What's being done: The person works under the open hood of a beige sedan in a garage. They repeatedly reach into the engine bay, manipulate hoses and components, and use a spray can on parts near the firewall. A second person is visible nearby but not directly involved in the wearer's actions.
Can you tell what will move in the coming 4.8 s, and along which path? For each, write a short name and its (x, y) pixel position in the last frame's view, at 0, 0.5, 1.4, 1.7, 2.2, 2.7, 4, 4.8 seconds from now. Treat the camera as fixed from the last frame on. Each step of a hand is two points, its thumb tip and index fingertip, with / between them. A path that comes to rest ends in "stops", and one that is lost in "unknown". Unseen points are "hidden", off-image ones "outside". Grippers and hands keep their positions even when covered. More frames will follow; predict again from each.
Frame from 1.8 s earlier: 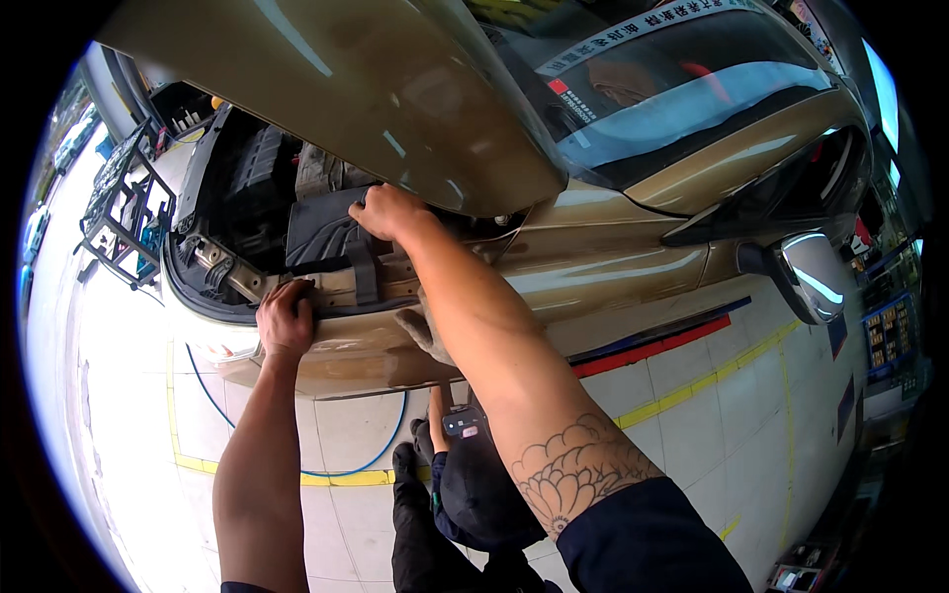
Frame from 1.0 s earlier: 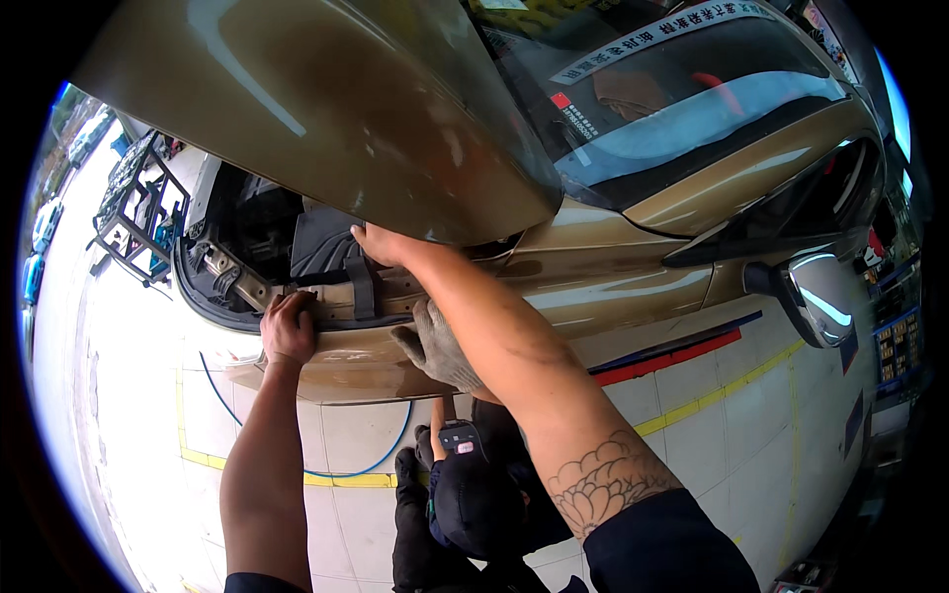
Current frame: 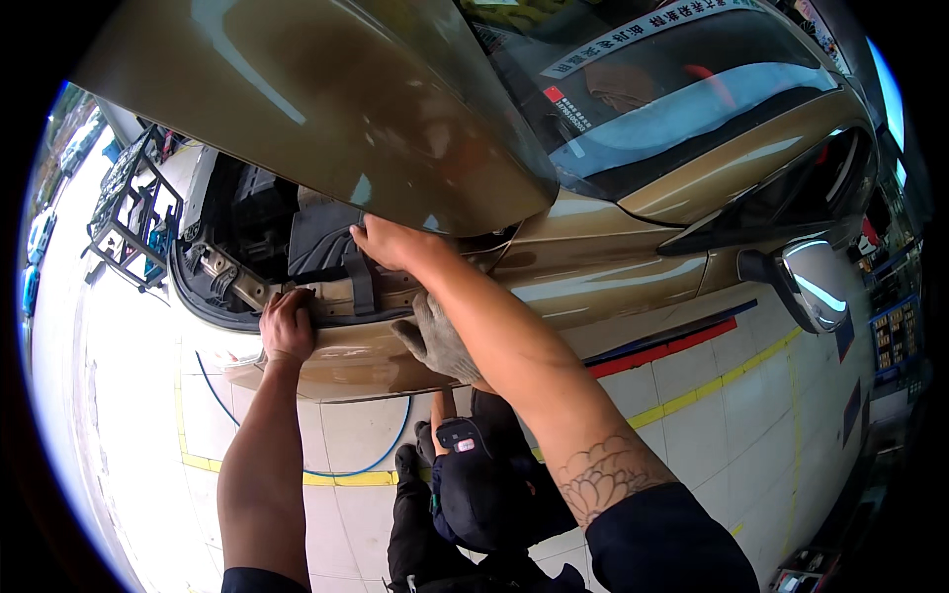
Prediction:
ratchet wrench with black grip: hidden hidden (468, 248) (462, 241) (451, 230) (461, 208) (451, 233) (453, 248)
right hand: (361, 233)/(377, 223) (367, 229)/(381, 211) (367, 246)/(386, 254) (366, 248)/(386, 261) (362, 233)/(382, 236) (376, 206)/(396, 215) (367, 247)/(386, 262) (366, 266)/(385, 276)

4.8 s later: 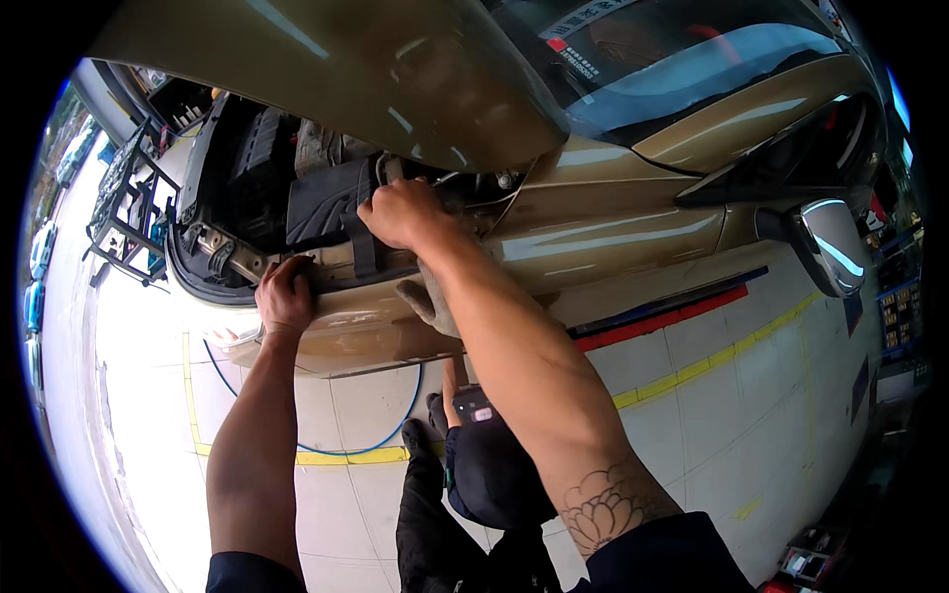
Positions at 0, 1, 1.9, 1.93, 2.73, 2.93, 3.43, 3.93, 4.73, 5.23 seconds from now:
ratchet wrench with black grip: (457, 179) (372, 157) (355, 162) (366, 159) (395, 150) (405, 138) (375, 136) (344, 147) (287, 197) (261, 270)
left hand: (300, 275)/(306, 257) (292, 309)/(289, 279) (306, 191)/(307, 177) (315, 188)/(316, 176) (340, 177)/(342, 169) (338, 174)/(340, 166) (315, 131)/(325, 129) (294, 136)/(309, 126) (255, 195)/(275, 184) (261, 163)/(281, 167)
right hand: (359, 203)/(381, 215) (325, 312)/(328, 301) (413, 163)/(416, 146) (421, 164)/(426, 148) (436, 142)/(445, 141) (432, 130)/(442, 130) (397, 122)/(418, 117) (344, 163)/(357, 142) (274, 209)/(286, 185) (251, 281)/(274, 278)

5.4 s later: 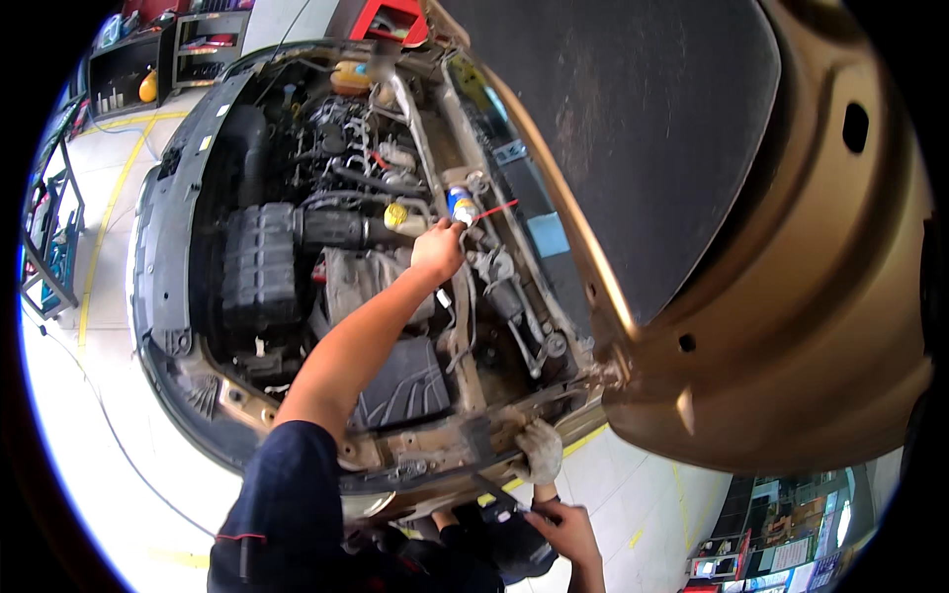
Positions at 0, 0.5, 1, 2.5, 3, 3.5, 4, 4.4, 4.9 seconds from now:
ratchet wrench with black grip: (510, 501) (511, 508) (453, 487) (453, 502) (465, 503) (470, 499) (461, 488) (439, 475) (470, 515)
blue spray can with red straw: (461, 205) (461, 178) (443, 252) (460, 361) (433, 328) (342, 216) (380, 264) (412, 330) (441, 345)
left hand: (454, 252)/(460, 231) (454, 206)/(460, 173) (450, 224)/(466, 201) (505, 350)/(507, 334) (470, 315)/(480, 281) (357, 229)/(356, 185) (406, 254)/(420, 216) (463, 386)/(496, 374) (467, 401)/(499, 398)
right hand: (527, 512)/(534, 507) (525, 511)/(527, 512) (471, 497)/(473, 497) (470, 514)/(472, 511) (481, 513)/(482, 509) (489, 513)/(489, 513) (477, 501)/(479, 501) (462, 492)/(466, 490) (482, 530)/(482, 525)

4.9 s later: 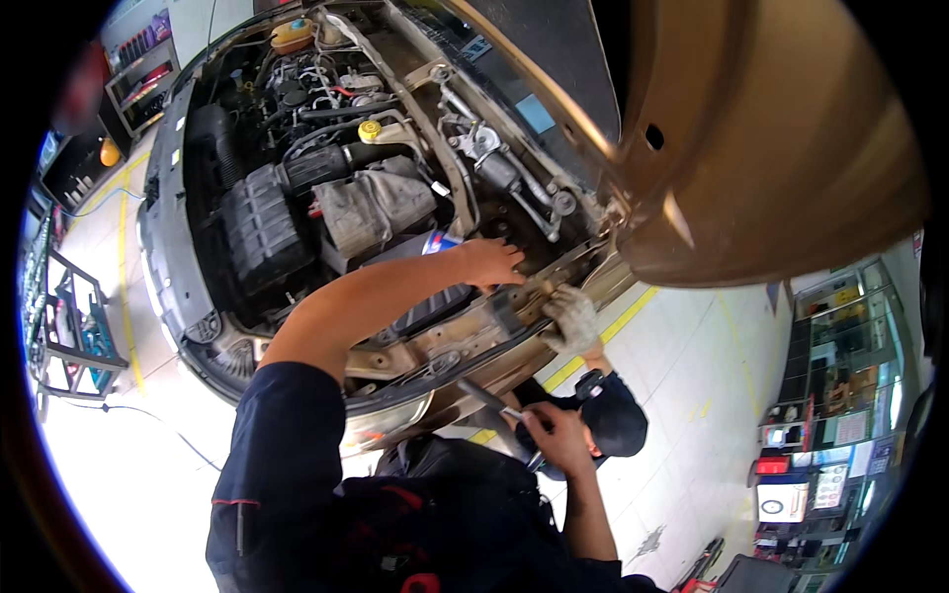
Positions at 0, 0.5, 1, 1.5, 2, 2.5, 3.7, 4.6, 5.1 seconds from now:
ratchet wrench with black grip: (504, 408) (522, 428) (531, 434) (529, 437) (539, 447) (539, 450) (543, 442) (578, 429) (592, 447)
blue spray can with red straw: (442, 246) (463, 242) (470, 233) (470, 234) (521, 277) (430, 265) hidden hidden hidden
left hand: (482, 294)/(513, 282) (485, 286)/(518, 284) (489, 281)/(517, 274) (488, 281)/(516, 272) (500, 284)/(523, 265) (431, 234)/(419, 177) (417, 78)/(408, 61) (552, 453)/(577, 424) (578, 467)/(598, 431)
right hand: (519, 421)/(519, 416) (542, 439)/(541, 435) (551, 446)/(548, 444) (547, 447)/(544, 446) (555, 453)/(553, 451) (555, 455)/(555, 453) (551, 461)/(550, 461) (593, 435)/(565, 428) (618, 438)/(588, 438)

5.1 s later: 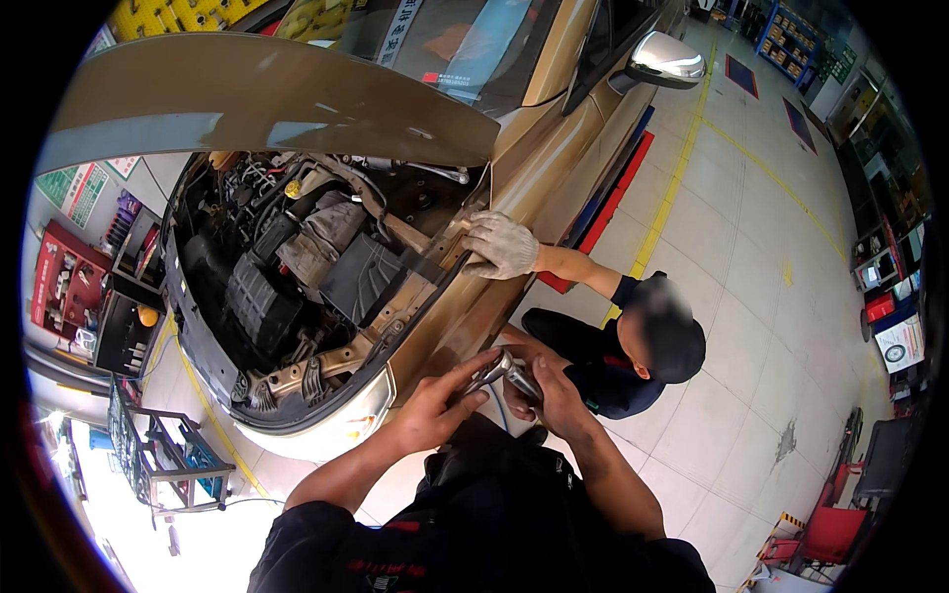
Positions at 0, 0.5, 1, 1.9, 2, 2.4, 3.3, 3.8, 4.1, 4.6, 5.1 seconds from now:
ratchet wrench with black grip: (492, 371) (405, 187) hidden hidden hidden hidden hidden hidden (446, 192) (439, 202) (443, 201)
left hand: (473, 396)/(485, 349) (402, 187)/(403, 167) (418, 192)/(416, 180) (375, 180)/(377, 175) (365, 186)/(370, 182) (368, 213)/(378, 209) (380, 359)/(369, 359) (382, 366)/(376, 363) (384, 362)/(376, 359) stops
right hand: (532, 354)/(497, 361) (576, 412)/(574, 413) (582, 388)/(582, 389) (556, 374)/(559, 375) (540, 356)/(544, 358) (399, 240)/(394, 223) (430, 254)/(436, 249) (411, 254)/(407, 236) (397, 243)/(404, 231) (400, 246)/(410, 238) (401, 246)/(409, 238)

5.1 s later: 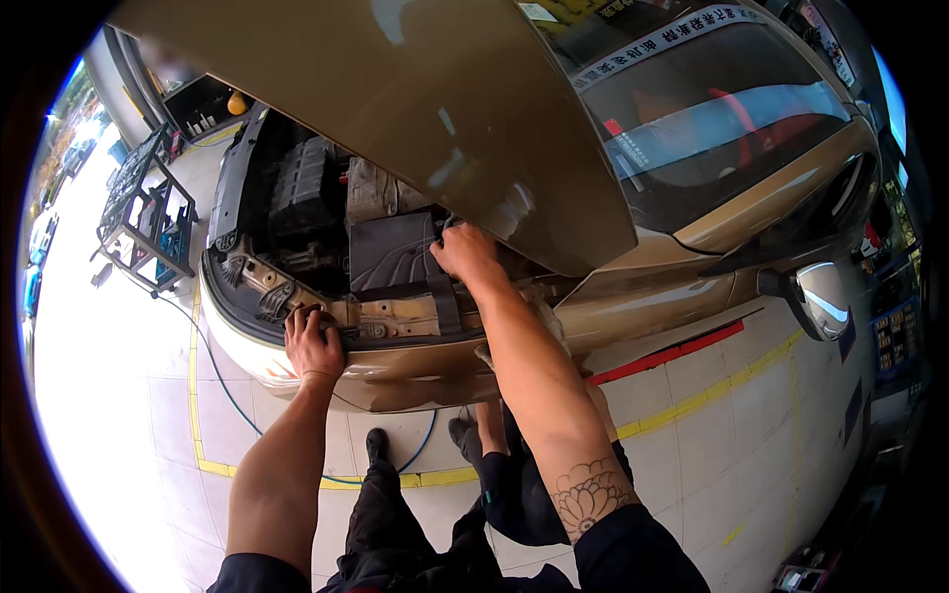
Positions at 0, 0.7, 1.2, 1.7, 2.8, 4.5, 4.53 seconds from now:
right hand: (429, 240)/(445, 239) (437, 246)/(450, 244) (437, 265)/(451, 262) (437, 230)/(450, 220) (437, 224)/(455, 224) (425, 241)/(444, 235) (427, 240)/(445, 234)

